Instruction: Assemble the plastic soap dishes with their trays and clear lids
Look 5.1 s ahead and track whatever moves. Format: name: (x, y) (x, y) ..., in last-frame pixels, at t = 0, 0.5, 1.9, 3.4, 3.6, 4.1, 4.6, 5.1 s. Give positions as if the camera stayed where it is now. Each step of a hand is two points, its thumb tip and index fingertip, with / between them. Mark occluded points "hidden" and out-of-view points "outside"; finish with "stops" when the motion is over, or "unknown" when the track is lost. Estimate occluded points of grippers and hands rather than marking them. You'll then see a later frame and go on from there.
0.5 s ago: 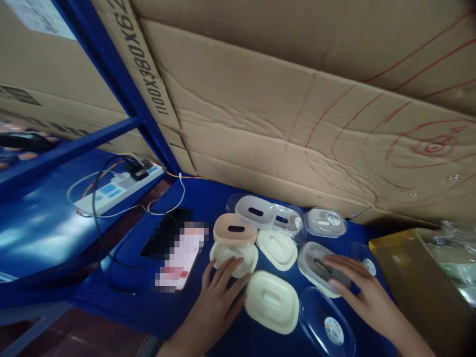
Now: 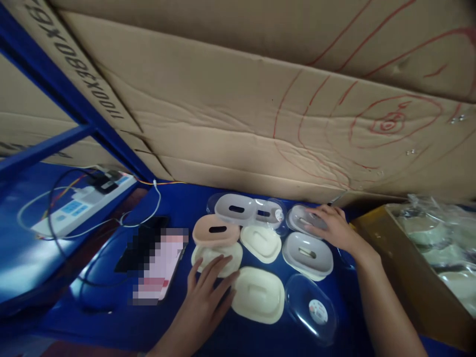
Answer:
grey slotted soap dish: (307, 254) (307, 254) (307, 254) (307, 254) (307, 254) (305, 256) (322, 249) (317, 237)
grey slotted soap dish: (306, 220) (307, 223) (300, 210) stops
cream oval tray: (257, 295) (257, 295) (257, 295) (257, 295) (260, 292) (266, 283) (264, 291) (264, 291)
clear lid with sticker: (309, 217) (333, 215) stops
left hand: (226, 283)/(240, 272) (220, 280)/(232, 268) (166, 276)/(172, 253) (235, 295)/(236, 266) (235, 302)/(238, 274) (259, 308)/(262, 285) (252, 309)/(251, 302) (239, 296)/(246, 281)
right hand: (307, 224)/(304, 212) (302, 233)/(300, 224) (323, 319)/(313, 288) (284, 328)/(278, 306) (266, 319)/(258, 301) (318, 285)/(316, 263) (327, 276)/(322, 258) (319, 282)/(317, 271)

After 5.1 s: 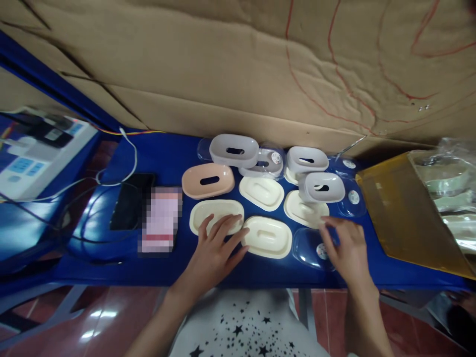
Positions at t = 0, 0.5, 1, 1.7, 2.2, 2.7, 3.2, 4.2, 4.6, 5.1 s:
grey slotted soap dish: (322, 187) (322, 187) (322, 187) (322, 187) (311, 232) (274, 244) (302, 231) (269, 233) (270, 235) (269, 230)
cream oval tray: (266, 237) (266, 237) (266, 237) (266, 237) (267, 222) (262, 221) (249, 222) (268, 237) (268, 237) (268, 233)
clear lid with sticker: (315, 249) (315, 249) (344, 246) (336, 245) stops
left hand: (242, 243)/(248, 231) (247, 247)/(249, 226) (236, 244)/(240, 228) (246, 250)/(249, 225) (262, 239)/(262, 232) (247, 239)/(249, 233) (244, 239)/(246, 235) (251, 248)/(261, 239) (249, 250)/(262, 242) (244, 246)/(259, 238)
right hand: (320, 228)/(318, 219) (313, 238)/(311, 223) (328, 244)/(338, 225) (321, 234)/(324, 213) (312, 258)/(308, 244) (284, 259)/(285, 245) (309, 257)/(307, 243) (280, 258)/(268, 250) (276, 258)/(269, 253) (274, 252)/(267, 250)

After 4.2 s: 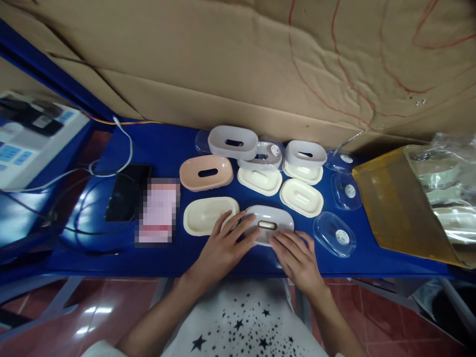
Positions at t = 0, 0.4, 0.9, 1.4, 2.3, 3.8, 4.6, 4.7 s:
grey slotted soap dish: (268, 225) (268, 227) (267, 222) (269, 229) (261, 224) (270, 200) (273, 193) (273, 193)
cream oval tray: (210, 216) (210, 216) (210, 216) (210, 216) (210, 216) (210, 216) (248, 245) (248, 248)
clear lid with sticker: (335, 234) (335, 234) (335, 234) (332, 236) (261, 224) (272, 198) (274, 192) (274, 192)
clear lid with sticker: (347, 190) (347, 190) (347, 190) (347, 190) (347, 190) (347, 190) (347, 242) (347, 244)
left hand: (249, 239)/(260, 231) (248, 241)/(260, 234) (243, 237)/(257, 230) (254, 241)/(261, 233) (250, 236)/(258, 219) (259, 215)/(260, 190) (250, 258)/(263, 247) (242, 256)/(254, 241)
right hand: (278, 248)/(266, 240) (274, 249)/(267, 243) (272, 243)/(266, 241) (321, 249)/(335, 226) (262, 240)/(253, 227) (338, 214)/(344, 197) (324, 240)/(326, 226) (308, 230)/(308, 215)

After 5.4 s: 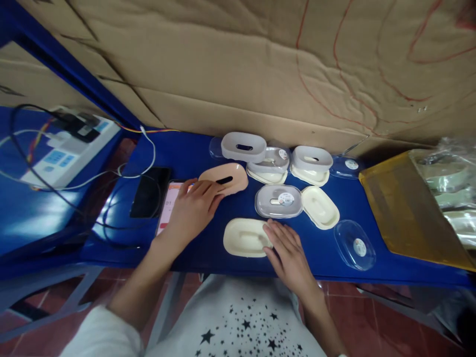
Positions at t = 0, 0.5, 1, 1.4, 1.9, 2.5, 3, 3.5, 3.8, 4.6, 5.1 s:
grey slotted soap dish: (244, 147) (244, 147) (244, 147) (244, 147) (244, 147) (244, 147) (244, 147) (243, 148) (241, 190) (230, 190) (221, 179)
peach slotted soap dish: (224, 179) (252, 232) (253, 236) (260, 236) (271, 240) (272, 242) (286, 243) (362, 227) stops
cream oval tray: (249, 238) (255, 248) (253, 239) hidden hidden hidden hidden hidden hidden hidden hidden
cream oval tray: (320, 207) (320, 207) (320, 207) (320, 207) (320, 207) (320, 207) (320, 207) (320, 207) (339, 196) (313, 219) (290, 246)
clear lid with sticker: (355, 245) (355, 245) (355, 245) (363, 253) (272, 237) (272, 240) (287, 242) (364, 226) stops
left hand: (221, 195)/(224, 191) (237, 251)/(250, 247) (240, 253)/(248, 247) (244, 251)/(255, 232) (264, 257)/(262, 219) (262, 253)/(266, 219) (260, 252)/(262, 211) (236, 164)/(240, 152) (236, 208)/(238, 199) (234, 194)/(242, 177) (277, 158)/(285, 150)
right hand: (266, 249)/(261, 227) (261, 263)/(264, 227) (268, 256)/(258, 242) (351, 259)/(375, 237) (269, 260)/(271, 226) (267, 258)/(266, 227) (283, 259)/(275, 244) (344, 241)/(358, 227) (315, 220)/(320, 198) (297, 240)/(294, 222) (268, 270)/(258, 254)

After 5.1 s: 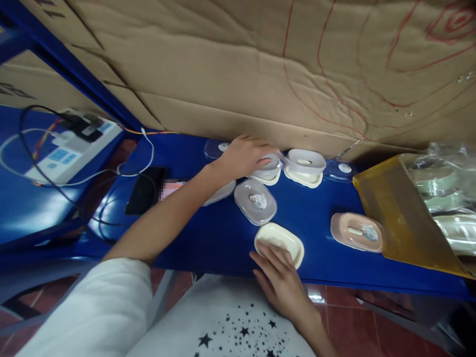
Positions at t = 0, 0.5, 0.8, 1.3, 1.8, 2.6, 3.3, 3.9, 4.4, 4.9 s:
grey slotted soap dish: (219, 191) (219, 191) (219, 191) (219, 191) (219, 183) (261, 235) (249, 234) (252, 236) (252, 240) (296, 235)
cream oval tray: (279, 246) (273, 239) (281, 232) (259, 249) (253, 237) (261, 243) (248, 235) hidden hidden hidden
clear lid with sticker: (269, 159) (241, 188) (257, 189) (273, 192) (256, 190) (256, 190) (254, 189) (253, 235) (253, 239) (299, 235)
left hand: (269, 159)/(277, 152) (227, 194)/(239, 184) (252, 195)/(267, 189) (275, 204)/(285, 181) (216, 200)/(222, 191) (252, 259)/(256, 251) (239, 240)/(242, 226) (238, 257)/(245, 232) (240, 258)/(245, 235) (242, 192)/(254, 175)
right hand: (257, 270)/(248, 253) (249, 251)/(241, 227) (274, 224)/(282, 199) (262, 243)/(259, 225) (266, 228)/(263, 204) (274, 253)/(265, 240) (265, 202)/(255, 187) (265, 256)/(254, 241) (270, 257)/(256, 247) (301, 254)/(302, 240)

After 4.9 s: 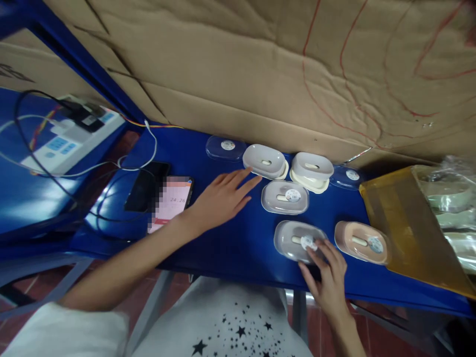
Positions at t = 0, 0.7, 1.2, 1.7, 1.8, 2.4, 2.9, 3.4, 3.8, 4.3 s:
grey slotted soap dish: (300, 242) (317, 231) stops
grey slotted soap dish: (264, 161) (256, 171) (217, 171) (238, 178) (239, 178) (240, 219) (244, 228) (253, 227) stops
cream oval tray: (271, 170) (262, 175) (248, 188) (229, 227) (238, 228) (243, 235) (244, 231) (253, 229) (254, 228) hidden
clear lid with sticker: (303, 242) (319, 230) stops
clear lid with sticker: (225, 148) (225, 148) (225, 148) (225, 148) (225, 148) (225, 148) (225, 148) (225, 148) (231, 155) (253, 226)
left hand: (248, 195)/(261, 178) (256, 186)/(256, 177) (222, 187)/(221, 176) (232, 192)/(238, 175) (229, 193)/(233, 181) (225, 240)/(229, 231) (227, 249)/(237, 242) (230, 231)/(241, 221) (229, 168)/(226, 142) (246, 247)/(250, 214)
right hand: (304, 261)/(307, 248) (260, 257)/(250, 249) (241, 235)/(240, 211) (244, 253)/(236, 239) (252, 252)/(243, 240) (268, 245)/(263, 227) (269, 244)/(257, 237) (270, 251)/(258, 239) (271, 250)/(258, 237) (272, 250)/(273, 232)

